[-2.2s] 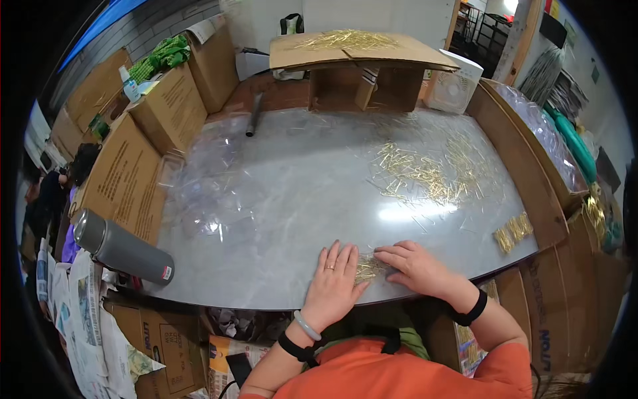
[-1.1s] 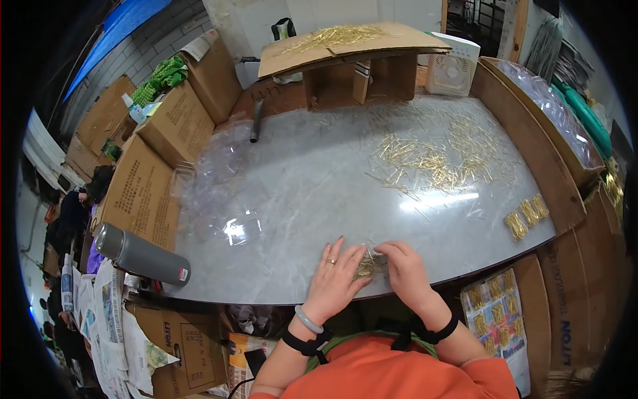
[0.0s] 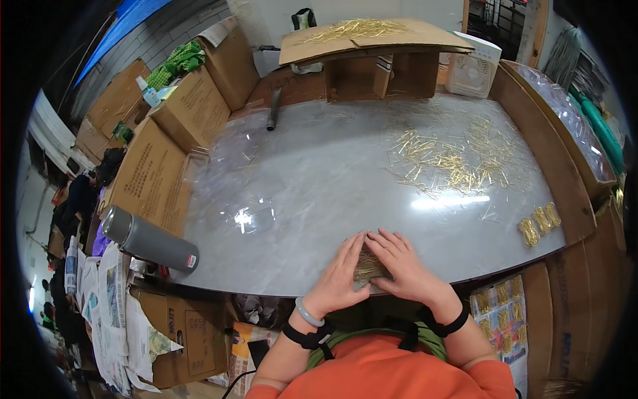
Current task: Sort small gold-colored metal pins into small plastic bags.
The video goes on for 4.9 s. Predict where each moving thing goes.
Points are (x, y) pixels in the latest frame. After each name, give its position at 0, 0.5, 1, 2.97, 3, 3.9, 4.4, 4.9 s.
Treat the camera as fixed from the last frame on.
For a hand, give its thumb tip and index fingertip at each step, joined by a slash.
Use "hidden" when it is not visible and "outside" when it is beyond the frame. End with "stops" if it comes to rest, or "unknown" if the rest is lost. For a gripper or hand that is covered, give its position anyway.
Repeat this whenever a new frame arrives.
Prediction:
bunch of gold pins: (368, 265) (359, 266) (367, 266) (375, 267) (377, 267) (394, 272) (395, 268) (381, 268)
left hand: (371, 284)/(362, 232) (344, 276)/(339, 266) (357, 259)/(360, 250) (374, 286)/(366, 250) (375, 287)/(366, 249) (387, 281)/(392, 254) (384, 280)/(388, 250) (375, 276)/(379, 244)
right hand: (378, 278)/(368, 241) (372, 281)/(369, 259) (373, 278)/(369, 248) (385, 280)/(377, 249) (386, 280)/(379, 248) (412, 276)/(414, 266) (396, 278)/(408, 238) (391, 275)/(384, 249)

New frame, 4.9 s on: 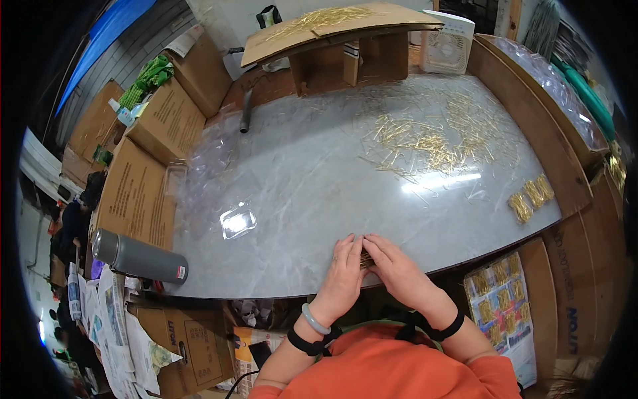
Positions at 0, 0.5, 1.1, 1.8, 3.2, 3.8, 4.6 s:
bunch of gold pins: (366, 259) (360, 258) (371, 247) (360, 248) (342, 256) (350, 260) (364, 261)
small clear plastic packet: (237, 220) (237, 220) (241, 221) (327, 265) (338, 257) (347, 260) (363, 262)
left hand: (362, 268)/(361, 236) (357, 277)/(346, 249) (237, 227)/(239, 240) (327, 268)/(330, 272) (336, 270)/(327, 256) (343, 275)/(339, 257) (361, 280)/(355, 252)
right hand: (377, 266)/(367, 240) (381, 267)/(368, 249) (392, 251)/(383, 235) (381, 256)/(371, 239) (358, 268)/(351, 256) (362, 269)/(358, 253) (381, 261)/(387, 259)

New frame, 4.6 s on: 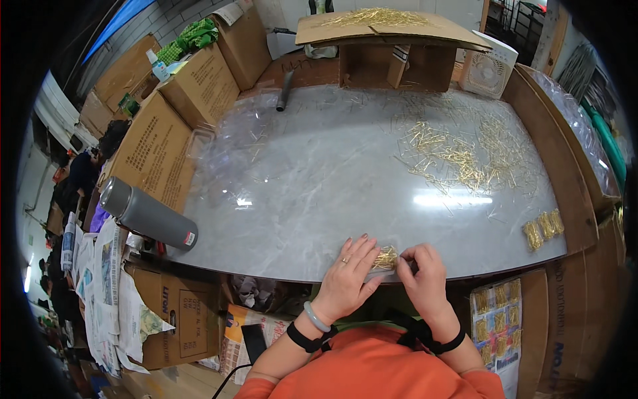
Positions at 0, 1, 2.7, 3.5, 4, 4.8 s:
bunch of gold pins: (384, 258) (377, 262) (321, 231) stops
small clear plastic packet: (383, 258) (377, 262) (321, 231) stops
bunch of gold pins: (429, 146) (429, 146) (417, 171) (398, 196) (401, 207) (395, 223)
left hand: (377, 276)/(377, 248) (378, 276)/(375, 248) (337, 253)/(321, 229) (375, 277)/(370, 254) (373, 274)/(361, 247) (400, 276)/(366, 229)
right hand: (400, 261)/(406, 260) (387, 269)/(385, 257) (398, 210)/(390, 191) (385, 250)/(393, 216) (385, 252)/(391, 222) (419, 240)/(407, 223)

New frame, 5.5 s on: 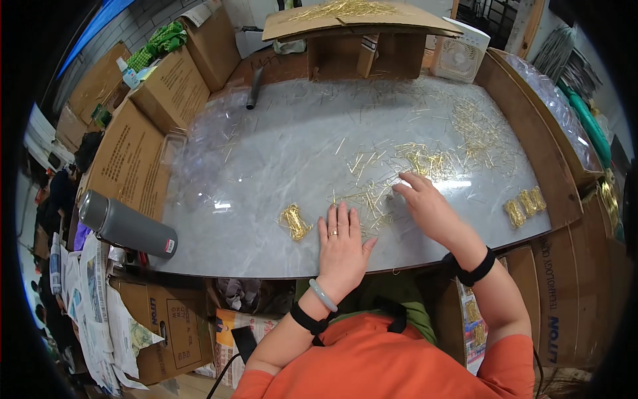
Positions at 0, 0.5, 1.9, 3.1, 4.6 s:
bunch of gold pins: (372, 202) (370, 203) (364, 225) (369, 234) (387, 242)
left hand: (378, 248)/(348, 209) (380, 252)/(357, 213) (374, 243)/(365, 214) (375, 254)/(349, 210) (378, 259)/(380, 225)
right hand: (411, 204)/(399, 185) (393, 213)/(394, 206) (372, 182)/(366, 173) (397, 241)/(399, 210) (430, 229)/(431, 217)

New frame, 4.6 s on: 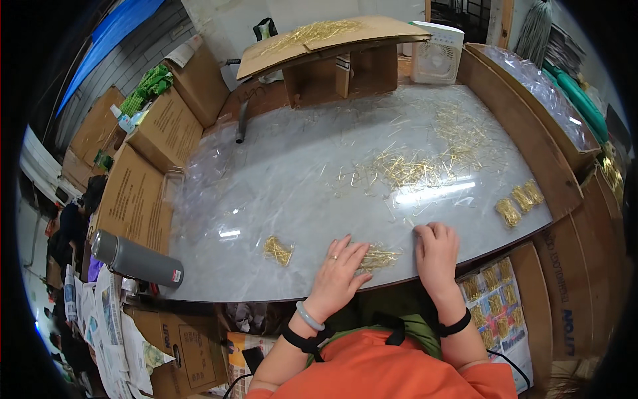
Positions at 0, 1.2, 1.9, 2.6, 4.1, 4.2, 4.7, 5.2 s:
bunch of gold pins: (376, 258) (371, 260) (369, 256) (346, 260) (358, 260) stops
left hand: (369, 276)/(366, 243) (369, 275)/(361, 239) (368, 271)/(362, 240) (334, 282)/(325, 257) (356, 269)/(348, 249) stops
right hand: (419, 241)/(419, 228) (396, 253)/(390, 232) (384, 263)/(374, 240) (359, 271)/(353, 242) (368, 272)/(362, 253) (368, 272)/(362, 253) (367, 271)/(362, 244) (367, 269)/(364, 243)

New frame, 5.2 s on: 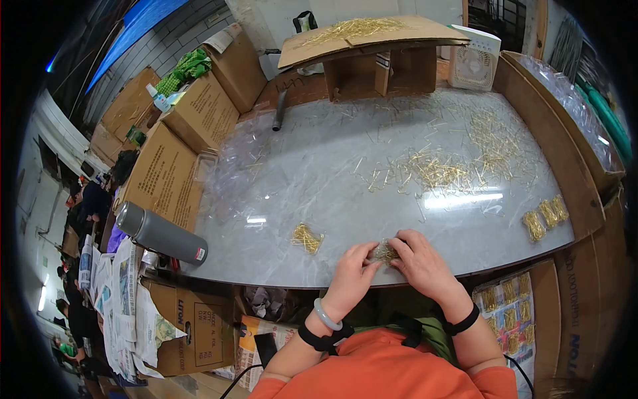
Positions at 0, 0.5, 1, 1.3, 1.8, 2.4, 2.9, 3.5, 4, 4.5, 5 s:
bunch of gold pins: (385, 253) (387, 253) (387, 253) (389, 253) (391, 253) (406, 254) (404, 256) (403, 260) (401, 262) stops
left hand: (380, 265)/(376, 245) (385, 262)/(381, 242) (386, 263)/(382, 245) (383, 267)/(377, 242) (394, 266)/(390, 242) (395, 265)/(401, 241) (394, 270)/(398, 244) (396, 275)/(396, 242) (398, 275)/(395, 250) (402, 275)/(395, 250) (396, 271)/(393, 248)
right hand: (391, 267)/(393, 240) (395, 263)/(390, 242) (396, 266)/(393, 239) (401, 264)/(394, 237) (407, 258)/(395, 238) (423, 260)/(429, 233) (419, 266)/(417, 253) (407, 276)/(415, 237) (419, 248)/(414, 241) (429, 260)/(422, 243) (413, 267)/(415, 260)

